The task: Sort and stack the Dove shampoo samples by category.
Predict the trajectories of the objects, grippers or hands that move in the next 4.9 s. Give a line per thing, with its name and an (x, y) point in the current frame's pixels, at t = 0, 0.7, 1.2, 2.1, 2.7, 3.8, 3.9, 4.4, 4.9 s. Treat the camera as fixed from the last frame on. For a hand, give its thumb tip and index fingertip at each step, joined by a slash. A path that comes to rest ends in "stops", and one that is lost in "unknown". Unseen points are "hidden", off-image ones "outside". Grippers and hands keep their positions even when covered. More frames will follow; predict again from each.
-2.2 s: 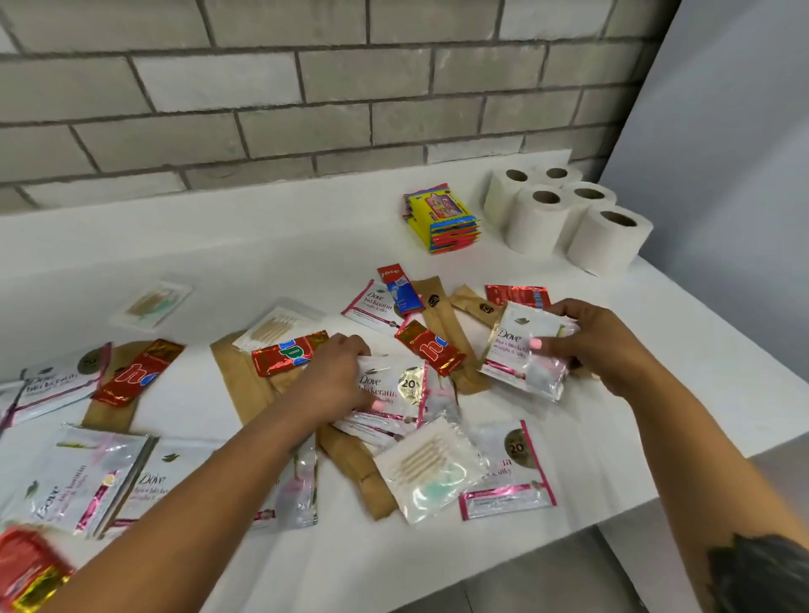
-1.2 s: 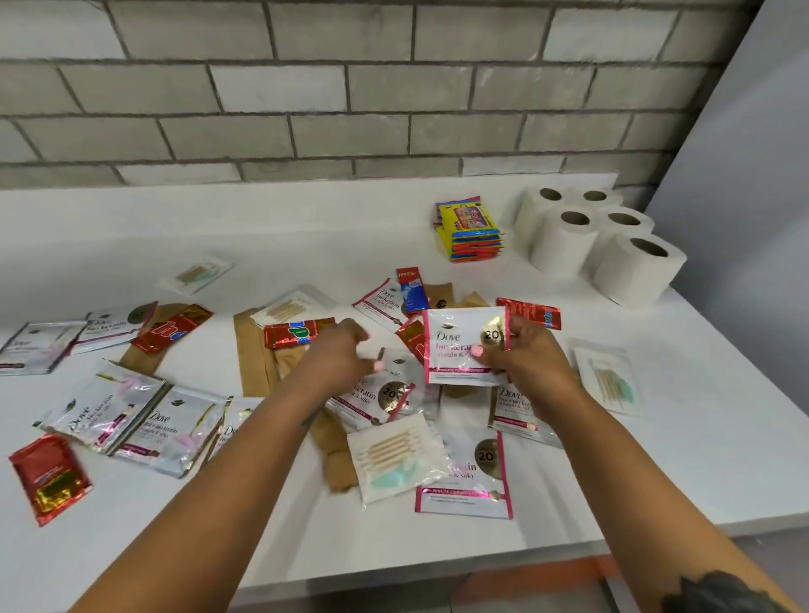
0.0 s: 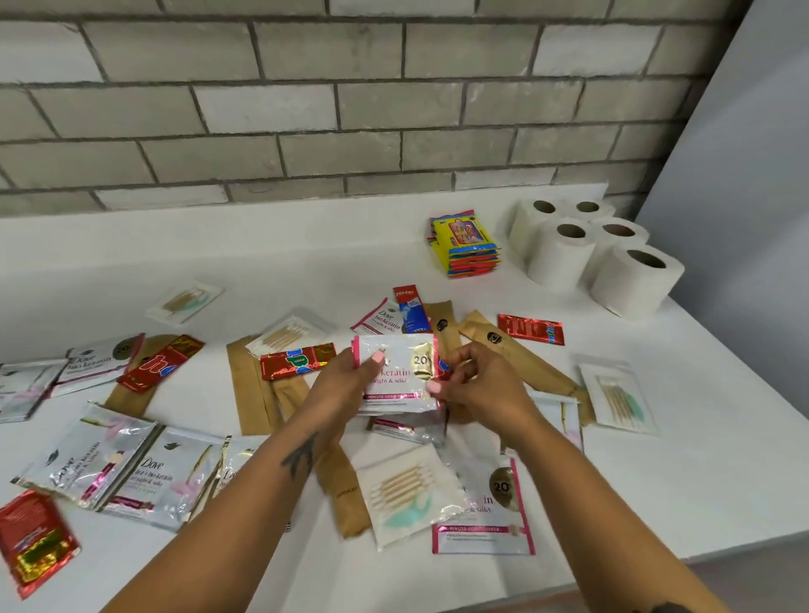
gold-edged Dove sachet: (550, 421) (534, 405) (398, 405) (382, 342) (372, 266) stops
pink-edged Dove sachet: (399, 383) (331, 362) (301, 330) (303, 271) (313, 267) (308, 265) (308, 265) hidden hidden
pink-edged Dove sachet: (396, 369) (328, 353) (300, 324) (302, 268) (313, 266) (308, 264) (308, 264) hidden hidden
gold-edged Dove sachet: (411, 423) (411, 423) (397, 412) (381, 348) (370, 266) (368, 263) (368, 263) hidden hidden
pink-edged Dove sachet: (380, 322) (380, 322) (380, 322) (380, 322) (380, 322) (387, 330) (377, 324) (311, 274) (310, 275)
left hand: (381, 351)/(386, 348) (310, 347)/(318, 341) (282, 321)/(293, 315) (295, 261)/(304, 260) (297, 257)/(291, 261) (387, 327)/(377, 315) (377, 315)/(373, 309) (308, 277)/(285, 268) (291, 299)/(282, 280)
right hand: (426, 387)/(441, 364) (529, 422)/(530, 392) (396, 422)/(405, 367) (391, 368)/(386, 343) (368, 276)/(365, 254) (425, 317)/(436, 289) (429, 319)/(438, 290) (433, 321)/(439, 290) (431, 308)/(427, 285)

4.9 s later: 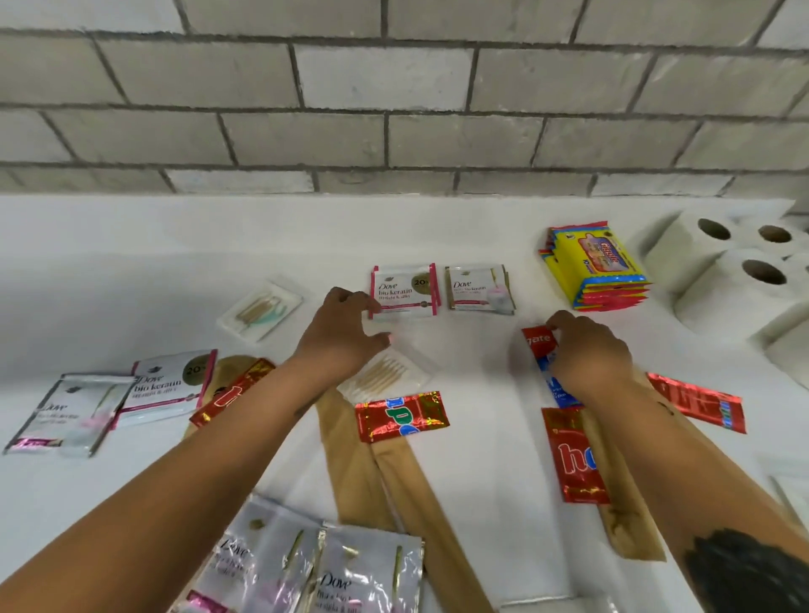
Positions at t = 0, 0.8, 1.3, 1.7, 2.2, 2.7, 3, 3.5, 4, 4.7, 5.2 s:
pink-edged Dove sachet: outside outside outside outside (715, 525) (548, 398) (474, 374) (452, 340) (472, 319) (480, 287) (478, 291)
gold-edged Dove sachet: (364, 575) (353, 554) (341, 537) (382, 528) (427, 488) (405, 383) (402, 373) (439, 298) (470, 314) hidden hidden
left hand: (394, 333)/(380, 304) outside/(374, 497) (380, 589)/(366, 506) (412, 584)/(407, 536) (464, 591)/(434, 503) (396, 383)/(398, 370) (392, 343)/(399, 340) (442, 337)/(434, 306) (459, 324)/(459, 300) (428, 315)/(417, 270) (171, 362)/(179, 324)
right hand: (562, 357)/(554, 323) (550, 519)/(551, 478) outside outside/(657, 576) (749, 557)/(701, 486) (563, 377)/(550, 364) (483, 348)/(470, 342) (453, 333)/(473, 297) (480, 328)/(482, 300) (493, 291)/(524, 268) (380, 315)/(405, 273)

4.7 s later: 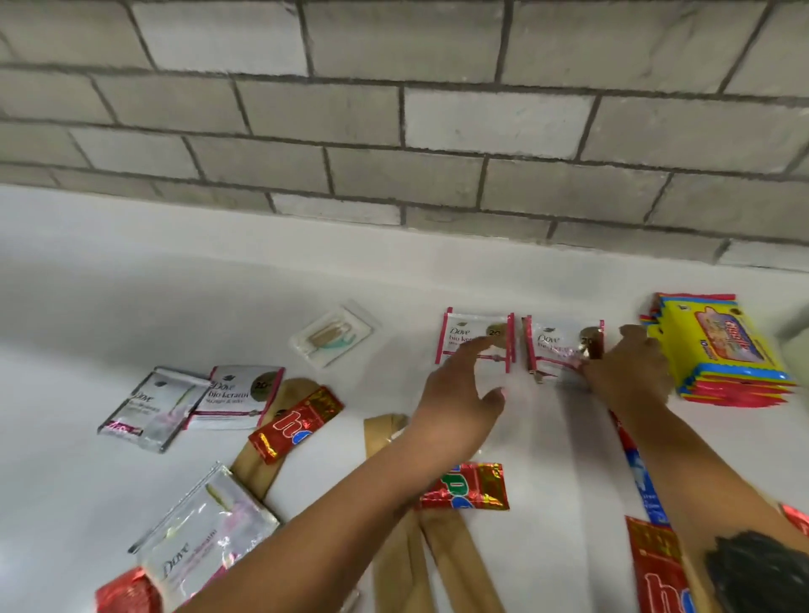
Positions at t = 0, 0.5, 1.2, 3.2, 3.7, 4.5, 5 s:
gold-edged Dove sachet: (205, 537) (205, 537) (205, 537) (566, 356) (576, 375) (577, 409) (577, 409)
gold-edged Dove sachet: (155, 408) (155, 408) (166, 407) (567, 342) (579, 359) (574, 372) (574, 372)
left hand: (504, 380)/(498, 326) (244, 378)/(258, 342) (189, 427)/(128, 404) unknown
right hand: (579, 357)/(621, 336) (450, 366)/(484, 325) (291, 417)/(308, 387) (588, 366)/(604, 356) (589, 376)/(593, 375) (449, 400)/(479, 353) (376, 433)/(397, 386)

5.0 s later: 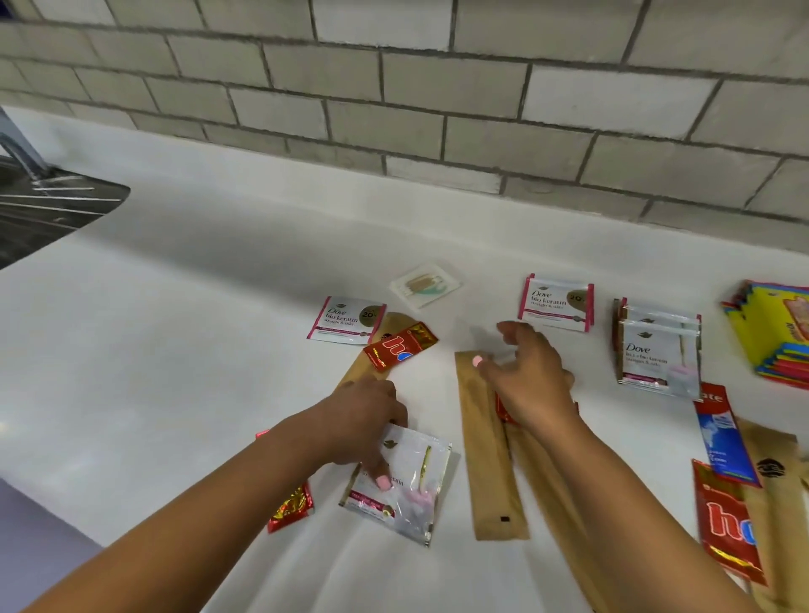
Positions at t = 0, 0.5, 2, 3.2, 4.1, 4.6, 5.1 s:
gold-edged Dove sachet: (399, 482) (422, 361) (647, 364) (641, 312) (653, 309) (654, 316) (653, 310)
pink-edged Dove sachet: (346, 320) (358, 329) (554, 308) (569, 279) (552, 272) stops
left hand: (397, 474)/(413, 420) (401, 311)/(393, 324) (557, 325)/(558, 265) (576, 308)/(607, 287) (628, 319)/(626, 292) (646, 327)/(621, 292) (631, 318)/(617, 306)
right hand: (477, 353)/(495, 321) (424, 388)/(419, 350) (645, 383)/(638, 342) (626, 346)/(650, 282) (660, 307)/(693, 299) (642, 307)/(661, 316) (642, 308)/(653, 313)

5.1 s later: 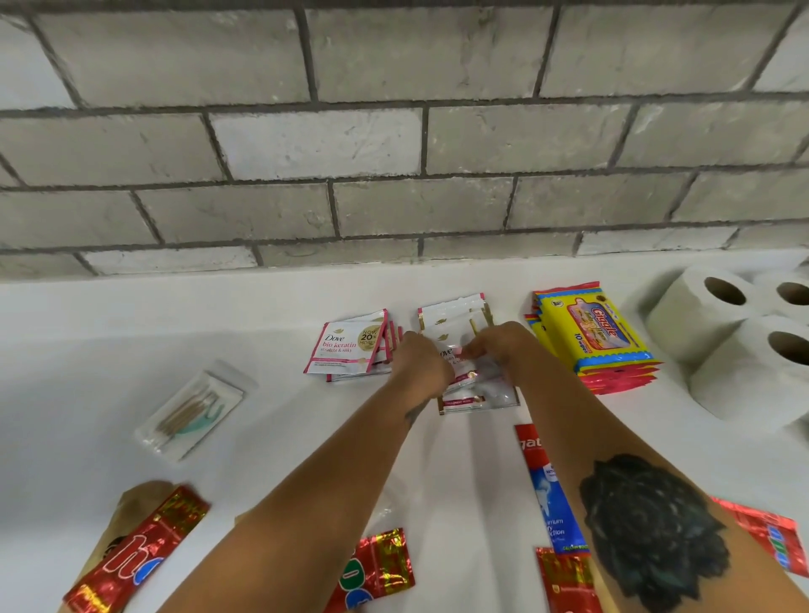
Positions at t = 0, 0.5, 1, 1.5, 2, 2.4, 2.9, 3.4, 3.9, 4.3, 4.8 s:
gold-edged Dove sachet: (463, 354) (472, 347) (472, 354) (462, 332) stops
pink-edged Dove sachet: (348, 344) (348, 344) (348, 344) (348, 344) (348, 344) (348, 344) (353, 343) (351, 342) (357, 344) (355, 341) (361, 330)
left hand: (446, 369)/(431, 356) (475, 351)/(446, 301) (468, 361)/(440, 323) (454, 332)/(426, 323) (456, 368)/(433, 300) (471, 366)/(432, 296) (327, 345)/(310, 347) (340, 367)/(328, 368) (346, 349)/(329, 326) (355, 367)/(334, 343) (363, 338)/(319, 325)
right hand: (453, 355)/(466, 354) (460, 350)/(464, 321) (463, 369)/(487, 326) (465, 324)/(493, 323) (478, 323)/(493, 319) (480, 324)/(496, 316) (365, 347)/(383, 327) (369, 348)/(376, 342) (369, 357)/(382, 309) (375, 355)/(395, 307) (370, 356)/(369, 340)

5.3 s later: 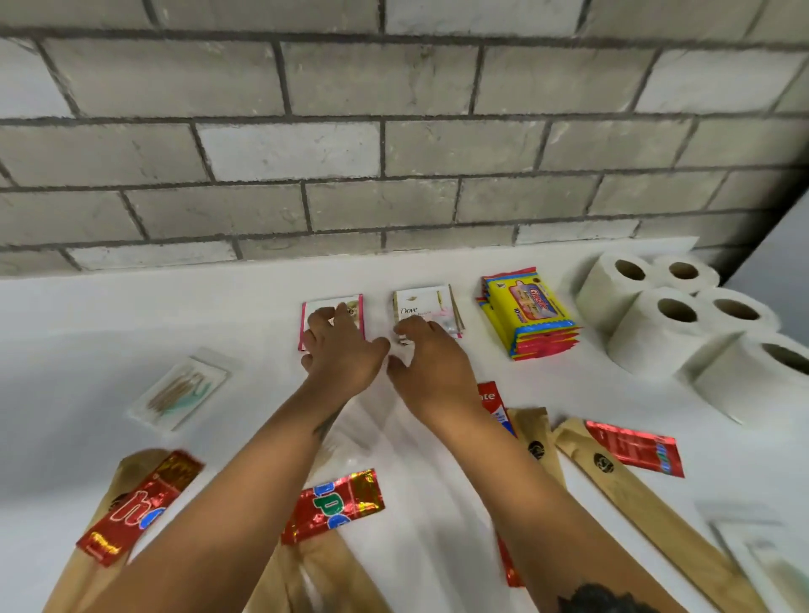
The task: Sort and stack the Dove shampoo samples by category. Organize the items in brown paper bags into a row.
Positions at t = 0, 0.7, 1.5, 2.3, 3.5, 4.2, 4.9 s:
long brown paper bag: (538, 449) (541, 512) (533, 513) (414, 518) (259, 522) (245, 499) (140, 529)
long brown paper bag: (651, 516) (651, 516) (599, 474) (450, 467) (297, 487) (292, 471) (205, 490)
long brown paper bag: (341, 575) (341, 575) (341, 575) (341, 575) (402, 542) (296, 482) (197, 493)
long brown paper bag: (278, 584) (278, 584) (278, 584) (278, 584) (278, 584) (278, 584) (260, 605)
left hand: (383, 337)/(344, 304) (505, 461)/(467, 412) (553, 484)/(549, 479) (428, 496)/(438, 470) (246, 484)/(263, 471) (221, 456)/(257, 451) (160, 475)/(168, 485)
right hand: (390, 352)/(393, 321) (538, 517)/(561, 481) (627, 516)/(642, 484) (456, 491)/(456, 476) (368, 526)/(345, 510) (221, 535)/(196, 547) (236, 595)/(290, 540)

